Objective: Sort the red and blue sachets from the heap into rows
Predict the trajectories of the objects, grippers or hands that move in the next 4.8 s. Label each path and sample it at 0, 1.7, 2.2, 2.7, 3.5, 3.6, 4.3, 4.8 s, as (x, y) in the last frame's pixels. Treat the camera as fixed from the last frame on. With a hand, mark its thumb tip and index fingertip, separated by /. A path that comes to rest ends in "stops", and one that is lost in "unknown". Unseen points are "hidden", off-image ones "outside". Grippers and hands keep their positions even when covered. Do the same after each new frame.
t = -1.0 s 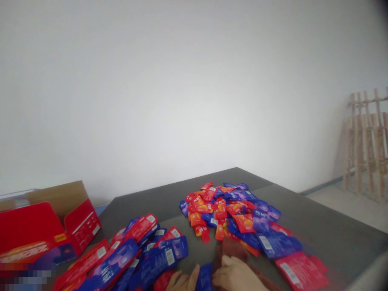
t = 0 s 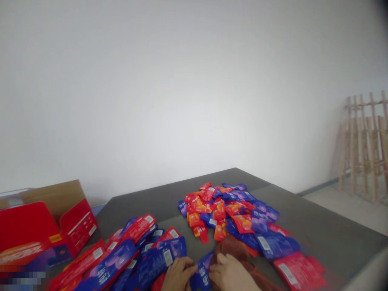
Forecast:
blue sachet: (204, 272) (206, 271) (197, 278) (199, 274) (201, 268) (204, 272) stops
brown cloth: (234, 251) (244, 252) (235, 253) (246, 253) (232, 252) (239, 249) (249, 253) (246, 252)
left hand: (181, 283)/(198, 269) (191, 282)/(198, 266) (199, 288)/(199, 267) unknown
right hand: (212, 281)/(210, 283) (204, 262)/(204, 253) (209, 262)/(204, 267) (221, 267)/(215, 267) (212, 273)/(209, 277) (213, 262)/(209, 265) (222, 265)/(219, 267) (221, 271)/(216, 268)

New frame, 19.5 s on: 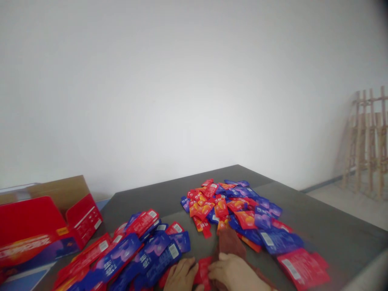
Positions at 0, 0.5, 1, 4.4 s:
brown cloth: (230, 247) (229, 246) (231, 249) (237, 243)
right hand: (216, 283)/(211, 286) (212, 281)/(209, 283) (209, 274)/(206, 280) (221, 265)/(216, 269)

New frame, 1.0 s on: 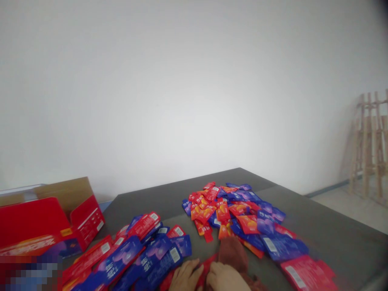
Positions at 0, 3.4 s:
brown cloth: (233, 255) (239, 248)
right hand: (210, 280)/(207, 286) (222, 271)/(217, 275)

